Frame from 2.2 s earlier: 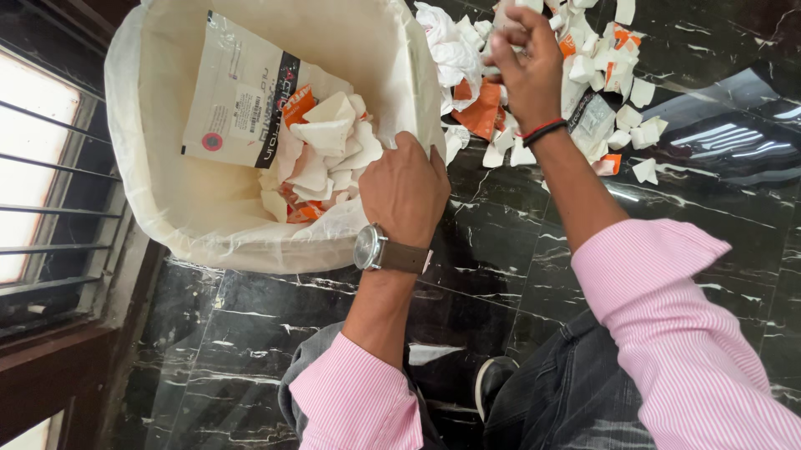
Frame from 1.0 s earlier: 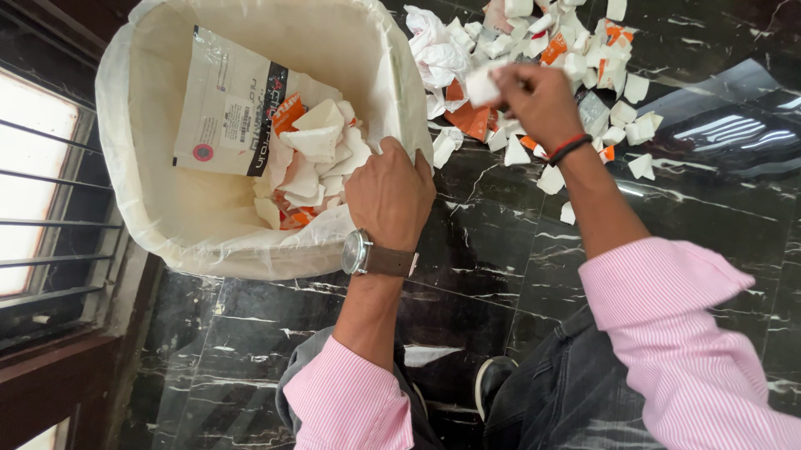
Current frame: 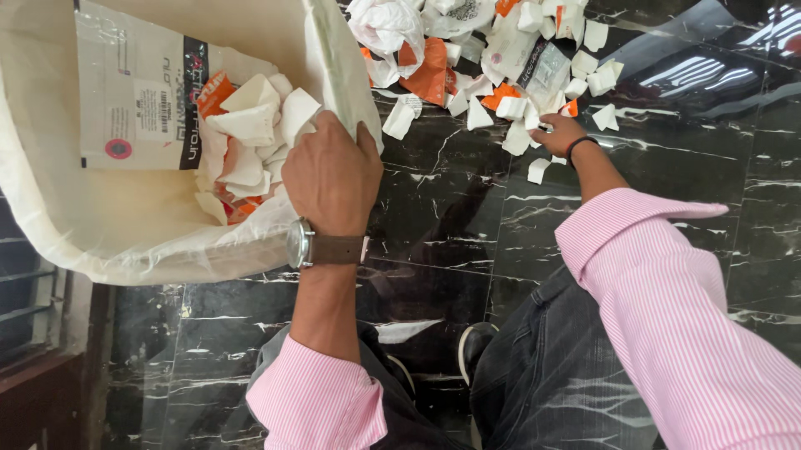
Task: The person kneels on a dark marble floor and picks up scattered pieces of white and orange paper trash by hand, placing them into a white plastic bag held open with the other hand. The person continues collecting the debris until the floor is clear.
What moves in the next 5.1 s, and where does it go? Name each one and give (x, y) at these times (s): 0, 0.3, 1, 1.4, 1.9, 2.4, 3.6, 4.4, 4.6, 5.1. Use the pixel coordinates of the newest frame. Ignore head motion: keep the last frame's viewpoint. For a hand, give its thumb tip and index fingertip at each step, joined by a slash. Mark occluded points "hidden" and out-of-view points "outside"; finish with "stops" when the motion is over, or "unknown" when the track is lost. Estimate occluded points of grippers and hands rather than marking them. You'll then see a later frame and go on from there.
white bin lined with a plastic bag: (182, 125) (181, 127) (182, 135) (178, 133) (172, 133) (165, 139) (163, 136) (164, 139) (163, 139) (176, 136)
squarish white paper scrap: (298, 112) (300, 109) (298, 114) (296, 116) (291, 115) (276, 119) (281, 111) (279, 114) (275, 112) (281, 117)
small white paper scrap: (538, 170) (538, 170) (510, 161) (483, 144) (470, 134) outside hidden hidden hidden hidden
triangular white paper scrap: (478, 115) (478, 115) (478, 115) (478, 115) (478, 115) (478, 115) (473, 117) (472, 121) (466, 124) (259, 25)
right hand: (525, 132)/(538, 115) (525, 156)/(547, 150) (493, 152)/(501, 154) (475, 133)/(478, 139) (459, 147)/(473, 144) (412, 7)/(386, 11) (478, 136)/(479, 112) (462, 149)/(464, 118) (460, 137)/(464, 115) (333, 92)/(305, 49)

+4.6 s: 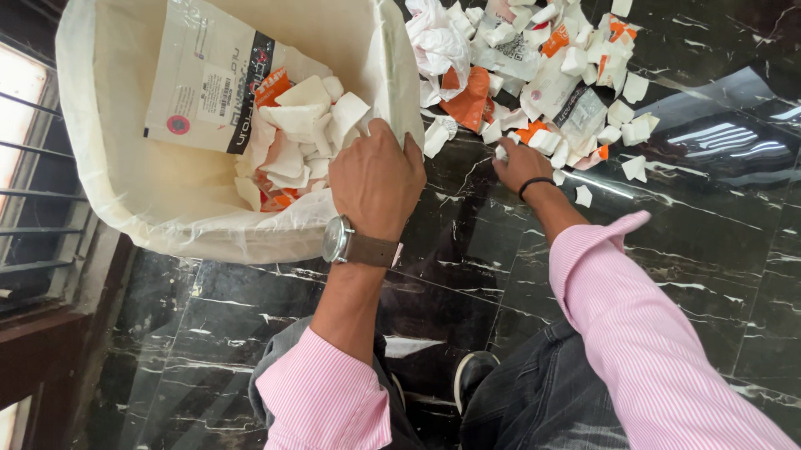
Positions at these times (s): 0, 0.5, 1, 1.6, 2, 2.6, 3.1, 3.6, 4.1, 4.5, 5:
white bin lined with a plastic bag: (238, 120) (248, 119) (246, 121) (249, 123) (261, 125) (254, 122) (259, 122) (261, 122) (263, 125) (250, 114) (243, 117)
triangular white paper scrap: (502, 151) (353, 34) (260, 160) (262, 148) (270, 152) (262, 151) (267, 148) (268, 152) (263, 158) stops
folded white scrap with dark print: (439, 134) (439, 134) (439, 134) (445, 133) (453, 71) (290, 186) (293, 183) stops
crumpled white paper scrap: hidden hidden hidden hidden (439, 142) (439, 142) (452, 167) (440, 98) (244, 136) (268, 127) (290, 128)
left hand: (409, 136)/(386, 150) (414, 138)/(392, 151) (414, 137)/(392, 149) (417, 143)/(398, 154) (424, 142)/(408, 155) (422, 140)/(401, 153) (422, 141)/(402, 152) (423, 142)/(404, 156) (428, 147)/(406, 159) (423, 140)/(402, 154) (416, 140)/(393, 155)
right hand: (495, 162)/(502, 142) (409, 104)/(396, 62) (501, 78)/(510, 54) (429, 139)/(445, 138) (468, 62)/(473, 54) (460, 85)/(464, 85) (459, 181)/(458, 148) (455, 98)/(466, 89) outside/(477, 7) (539, 156)/(552, 144) (536, 165)/(553, 152)

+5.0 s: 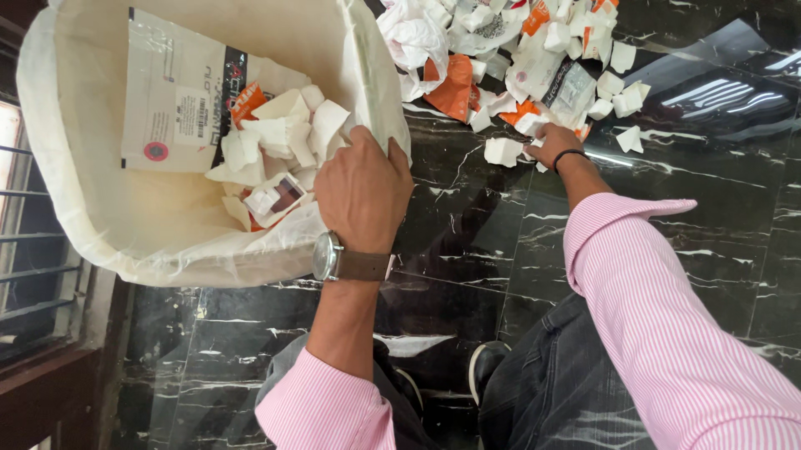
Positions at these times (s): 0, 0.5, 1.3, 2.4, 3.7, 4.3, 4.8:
white bin lined with a plastic bag: (210, 135) (213, 136) (216, 137) (222, 139) stops
crumpled white paper scrap: (240, 149) (239, 148) (229, 152) (214, 159) (205, 162) stops
boxy white paper scrap: (529, 124) (519, 132) outside (309, 166) stops
right hand: (525, 148)/(541, 133) (522, 149)/(528, 121) outside/(477, 12) (467, 127)/(475, 103) (466, 185)/(491, 148) (475, 174)/(473, 172) (473, 171)/(469, 170)

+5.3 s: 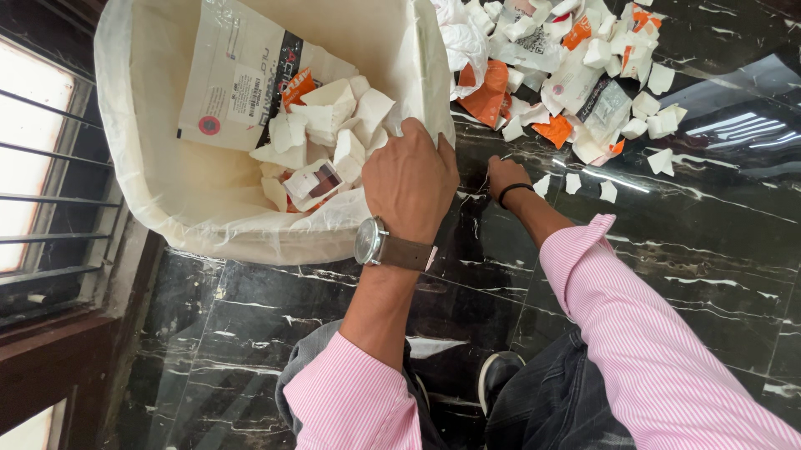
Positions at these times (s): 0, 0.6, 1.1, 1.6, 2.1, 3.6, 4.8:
large white paper scrap: hidden hidden (501, 181) (502, 178) (495, 137) (320, 119) (313, 120)
narrow white paper scrap: (526, 198) (526, 198) (526, 198) (526, 198) (526, 198) (500, 183) hidden
right hand: (496, 178)/(496, 173) (494, 179)/(494, 170) (504, 170)/(506, 162) (504, 179)/(514, 157) (514, 143)/(519, 144) (513, 191)/(498, 173) (427, 118)/(440, 39)

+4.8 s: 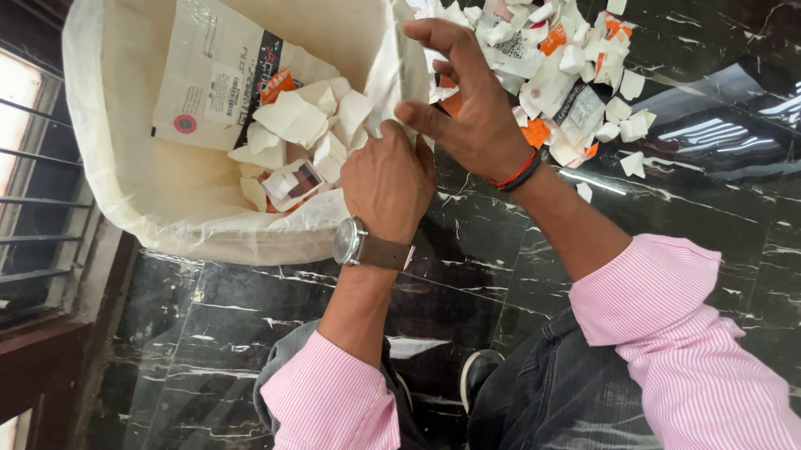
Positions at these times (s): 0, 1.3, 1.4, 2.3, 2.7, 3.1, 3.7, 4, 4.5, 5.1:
folded white scrap with dark print: (292, 184) (292, 187) (292, 186) (291, 190) (291, 186) (282, 193) stops
small white paper scrap: hidden (497, 191) (490, 192) (453, 111) (395, 139) (307, 183) (309, 177) (307, 179) (300, 186) (301, 185)
white paper scrap: (493, 133) (493, 133) (493, 133) (493, 133) (493, 133) (493, 133) (493, 133) (492, 133) (448, 12) (336, 155)
left hand: (419, 142)/(397, 149) (414, 140)/(389, 156) (415, 140)/(390, 156) (416, 142)/(391, 156) (414, 162)/(395, 168) (417, 148)/(392, 163) stops
right hand: (405, 117)/(417, 40) (494, 196)/(494, 181) (489, 188)/(492, 175) (446, 109)/(461, 111) (377, 131)/(395, 102) (489, 97)/(498, 89) (480, 166)/(479, 138) (477, 171)/(477, 143) (438, 51)/(449, 8) (468, 43)/(457, 13)

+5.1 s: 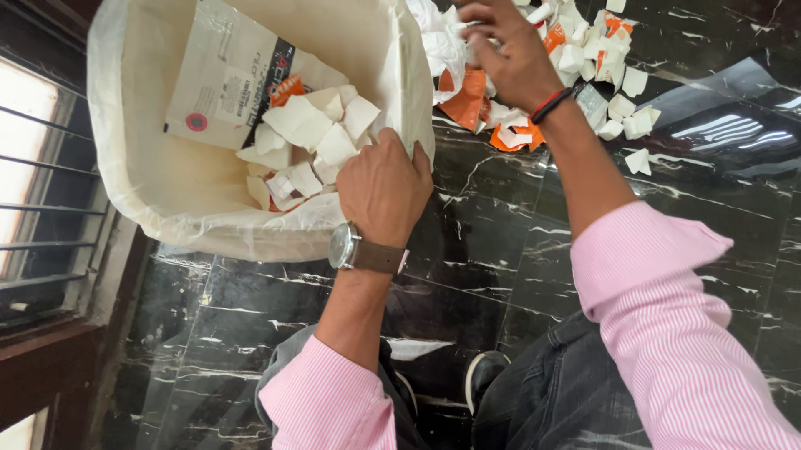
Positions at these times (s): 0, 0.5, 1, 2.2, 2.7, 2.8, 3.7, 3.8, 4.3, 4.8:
white bin lined with a plastic bag: (259, 122) (250, 119) (245, 121) (261, 137) (251, 153) (235, 146) (224, 128) (222, 126) (225, 145) (176, 57)
large white paper scrap: (298, 121) (294, 119) (290, 123) (299, 145) (281, 155) (270, 147) (252, 117) (252, 114) (253, 130) (223, 69)
white paper scrap: (335, 145) (346, 132) (351, 137) hidden hidden hidden hidden hidden hidden hidden
orange and white paper scrap: (511, 136) (508, 134) (516, 73) (355, 116) (339, 109) (328, 96) (313, 88) (314, 91) (313, 107) (287, 39)
small folded white paper scrap: hidden hidden hidden hidden (308, 25) (308, 25) (308, 25) (308, 25) (338, 49) outside
left hand: (417, 144)/(395, 158) (412, 140)/(387, 154) (408, 141)/(383, 158) (391, 136)/(366, 144) (365, 130)/(339, 146) (359, 125)/(332, 139) (390, 132)/(359, 133) (389, 136)/(361, 135) (387, 150)/(357, 144) (354, 96)/(331, 93)
right hand: (472, 38)/(461, 8) (519, 145)/(521, 124) (522, 64)/(530, 58) unknown

